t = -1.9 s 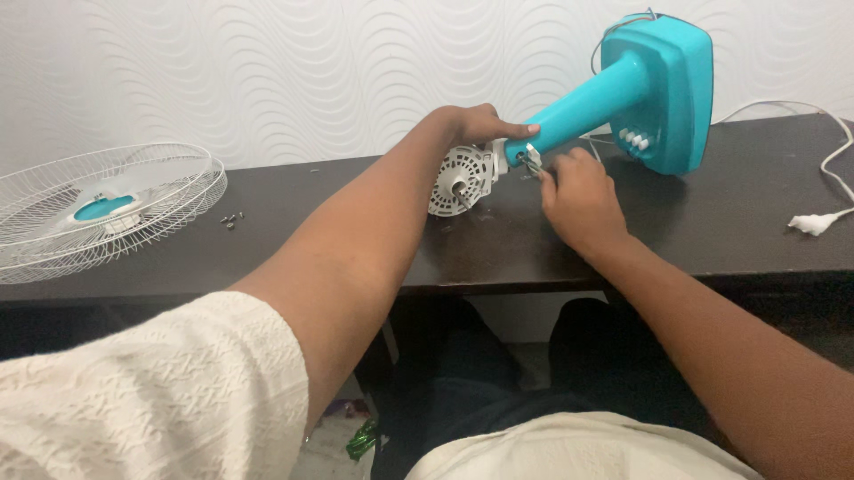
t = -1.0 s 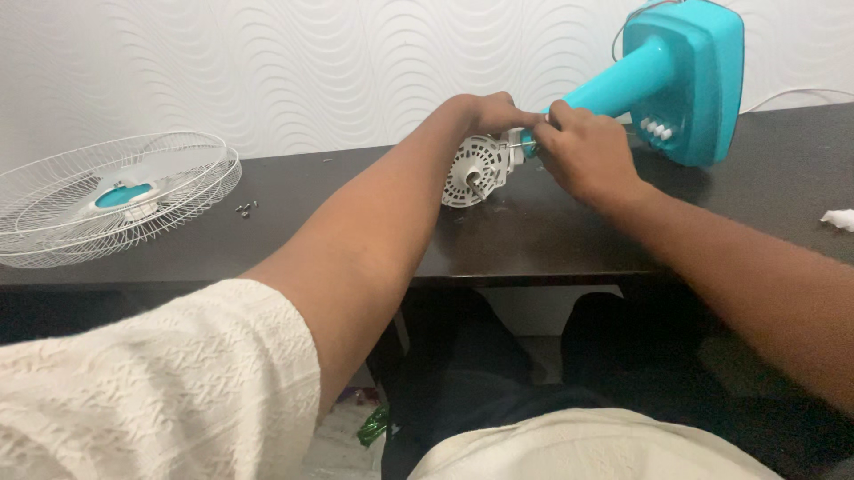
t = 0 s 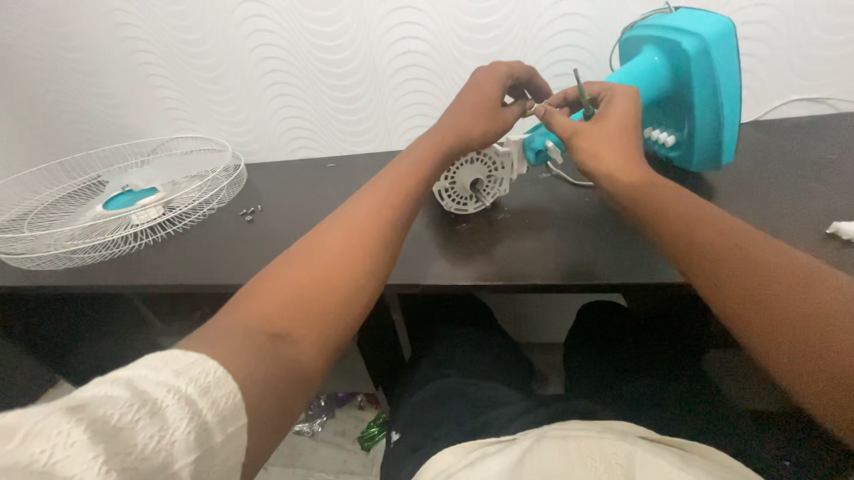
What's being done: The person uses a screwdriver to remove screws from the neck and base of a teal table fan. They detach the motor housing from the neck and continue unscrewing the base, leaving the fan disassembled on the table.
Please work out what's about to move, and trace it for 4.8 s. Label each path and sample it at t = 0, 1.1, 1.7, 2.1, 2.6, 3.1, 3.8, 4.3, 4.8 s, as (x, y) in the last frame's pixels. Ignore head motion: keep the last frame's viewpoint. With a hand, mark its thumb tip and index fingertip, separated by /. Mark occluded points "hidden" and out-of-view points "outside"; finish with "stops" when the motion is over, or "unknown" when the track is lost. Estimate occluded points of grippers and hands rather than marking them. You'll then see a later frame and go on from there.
white fan motor housing: (472, 177) (472, 177) (472, 177) (472, 177) (472, 177) (472, 177) (467, 161) stops
green screwdriver: (584, 99) (453, 207) (453, 222) (452, 219) (476, 206) (594, 147) (576, 150) (583, 148) (564, 157)
long metal bolt: (531, 100) (239, 188) (247, 204) (262, 205) (267, 205) stops
white plastic wing knob: (554, 153) (554, 153) (554, 153) (554, 153) (554, 153) (554, 153) (551, 167) stops
left hand: (530, 109)/(540, 98) (247, 194)/(241, 185) (250, 204)/(246, 194) (252, 206)/(243, 192) (279, 192)/(265, 173) (524, 144)/(520, 110) (531, 188)/(523, 157) (533, 184)/(522, 161) (529, 190)/(527, 162)
right hand: (540, 109)/(549, 114) (421, 206)/(422, 195) (421, 216)/(421, 207) (420, 216)/(422, 208) (442, 194)/(440, 184) (566, 139)/(579, 167) (544, 150)/(547, 187) (542, 156)/(546, 180) (541, 185)/(562, 181)

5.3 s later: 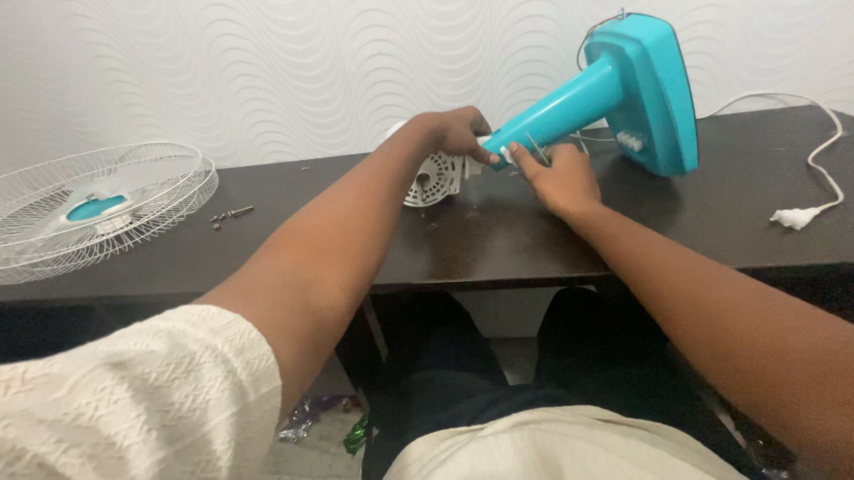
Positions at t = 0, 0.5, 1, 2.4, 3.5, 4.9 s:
green screwdriver: (540, 152) (531, 142) (544, 142) (520, 153) (546, 139) (523, 142)
left hand: (495, 167)/(485, 137) (500, 153)/(483, 140) (499, 155)/(484, 137) (499, 147)/(489, 137) stops
right hand: (514, 151)/(533, 179) (514, 135)/(502, 173) (512, 142)/(516, 162) (516, 167)/(512, 148) (510, 153)/(530, 156) (510, 152)/(520, 137)

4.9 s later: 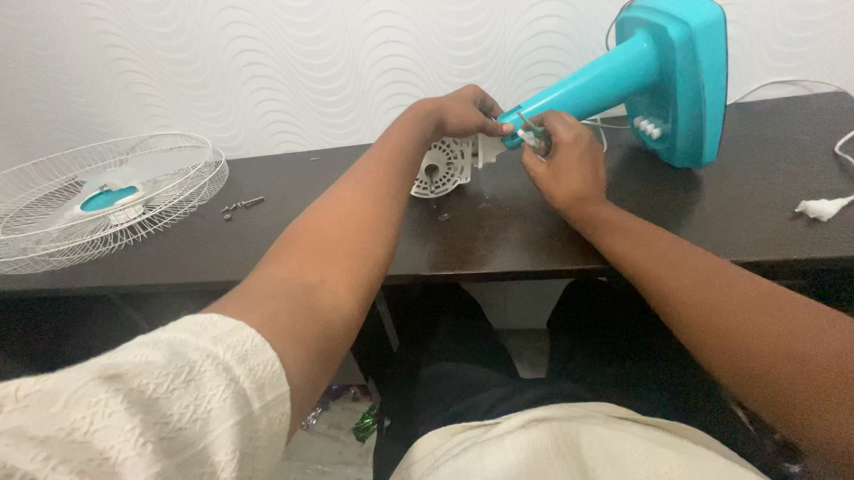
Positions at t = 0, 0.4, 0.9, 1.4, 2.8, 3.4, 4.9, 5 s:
teal fan stand with base: (642, 72) (640, 76) (638, 78) (624, 87) stops
white fan motor housing: (438, 164) (436, 166) (433, 168) (427, 137) (431, 155) stops
green screwdriver: (536, 133) (560, 138) (550, 140) (551, 135) (562, 139) (561, 141) (420, 127) (417, 129)
white plastic wing knob: (528, 137) (520, 142) (521, 145) (525, 167) (536, 171) (555, 203) (292, 153) (257, 174)
thin metal bolt: hidden hidden hidden hidden hidden hidden (274, 150) (240, 169)
white plastic neck joint: (490, 148) (488, 152) (486, 153) (486, 176) (495, 152) stops
left hand: (511, 134)/(499, 122) (509, 141)/(496, 125) (506, 141)/(499, 129) (511, 162)/(515, 125) (532, 159)/(513, 172) (538, 174)/(521, 178) (304, 158)/(287, 150) (265, 177)/(246, 169)
right hand: (523, 144)/(533, 127) (523, 136)/(541, 162) (523, 138)/(535, 171) (531, 136)/(545, 140) (544, 136)/(541, 160) (538, 154)/(539, 162) (397, 140)/(396, 137) (395, 142)/(393, 139)

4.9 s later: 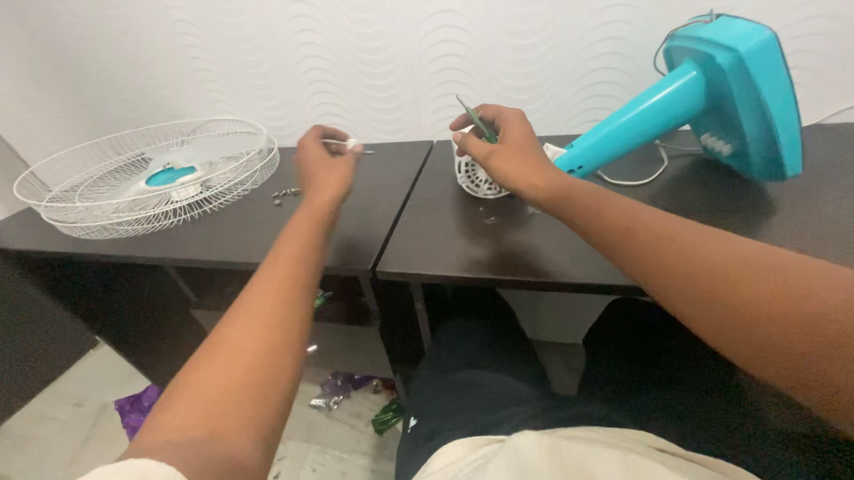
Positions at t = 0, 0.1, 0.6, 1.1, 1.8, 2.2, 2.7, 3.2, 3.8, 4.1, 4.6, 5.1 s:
teal fan stand with base: (697, 96) (697, 96) (697, 96) (697, 96) (667, 103) (591, 115) (548, 115) (548, 118) (557, 111) (574, 99) (646, 83) (628, 93)
white fan motor housing: (480, 165) (480, 165) (480, 165) (528, 158) (486, 142) (444, 132) (430, 122) (411, 123) (392, 127) stops
green screwdriver: (480, 124) (477, 126) (531, 123) (628, 130) (775, 142) (681, 178) (631, 189) (438, 169) (504, 137) (524, 129) (586, 119) (549, 132)
white plastic wing knob: (351, 145) (316, 163) (314, 178) (312, 196) stops
thin metal bolt: (335, 141) (300, 158) (311, 174) (323, 192) stops
white plastic neck joint: (552, 152) (552, 152) (552, 152) (552, 152) (522, 165) (466, 155) (443, 148) (436, 144) (433, 134) (430, 130) (452, 139) (449, 149)
left hand: (360, 149)/(345, 141) (322, 166)/(305, 158) (315, 176)/(302, 169) (543, 162)/(534, 122) (485, 171)/(500, 144) (427, 161)/(440, 130) (427, 143)/(413, 106) (417, 129)/(375, 104) (392, 119)/(348, 122) stops
right hand: (456, 136)/(454, 134) (453, 139)/(452, 136) (507, 136)/(501, 132) (783, 46)/(770, 56) (732, 168)/(766, 135) (641, 191)/(658, 153) (597, 212)/(602, 157) (454, 179)/(449, 173) (478, 140)/(506, 144) (496, 122)/(514, 131) (557, 104)/(569, 118) (498, 117)/(516, 132)

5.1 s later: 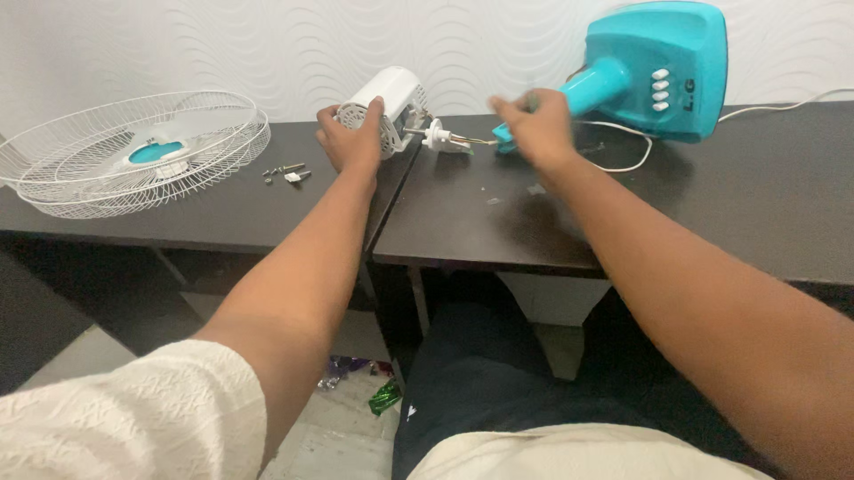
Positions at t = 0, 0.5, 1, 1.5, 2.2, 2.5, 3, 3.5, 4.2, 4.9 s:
teal fan stand with base: (623, 79) (623, 79) (623, 79) (616, 86) (587, 102) (582, 95) (555, 95) (552, 90) stops
white fan motor housing: (384, 112) (386, 114) (371, 119) (374, 132) stops
green screwdriver: (544, 121) (507, 134) (470, 147) (736, 112) (679, 134) (654, 144) (628, 153) (591, 154) (587, 163) (591, 163)
white plastic neck joint: (442, 137) (440, 141) (461, 146) (459, 142) (455, 137) stops
left hand: (381, 104)/(338, 110) (380, 106)/(338, 111) (388, 113)/(334, 99) (502, 167)/(516, 142) (623, 26)/(594, 78) (588, 67)/(588, 79) (566, 111)/(552, 111) (551, 110)/(558, 124) stops
right hand: (492, 105)/(510, 121) (437, 155)/(441, 126) (462, 159)/(454, 133) (676, 132)/(736, 91) (624, 180)/(612, 133) (653, 157)/(630, 139) (624, 163)/(616, 155) (599, 157)/(595, 159) stops

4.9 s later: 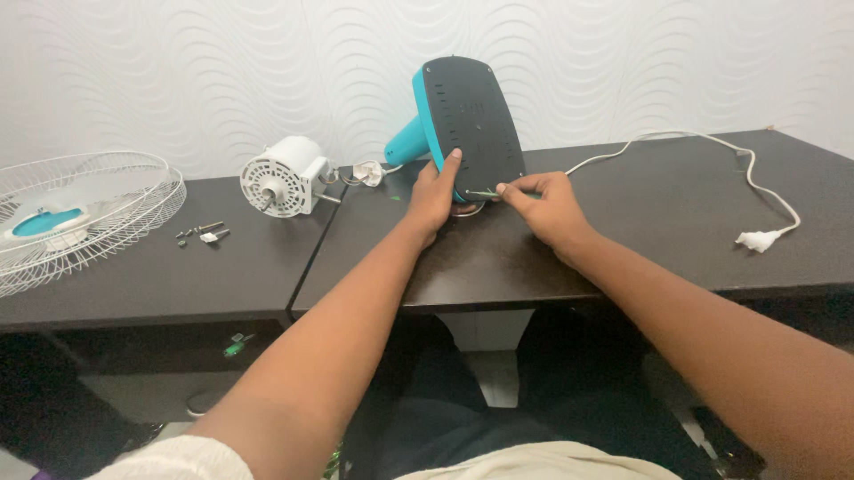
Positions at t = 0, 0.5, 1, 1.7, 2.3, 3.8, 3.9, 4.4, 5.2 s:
green screwdriver: (494, 195) (495, 194) (494, 194) (497, 192) (495, 194) (488, 189) (486, 189) (495, 186) (517, 193)
right hand: (500, 189)/(499, 197) (503, 186)/(500, 197) (502, 187)/(501, 196) (504, 183)/(504, 191) (503, 184)/(500, 195) (492, 194)/(492, 185) (497, 193)/(489, 182) (508, 193)/(497, 185) (505, 196)/(504, 193)

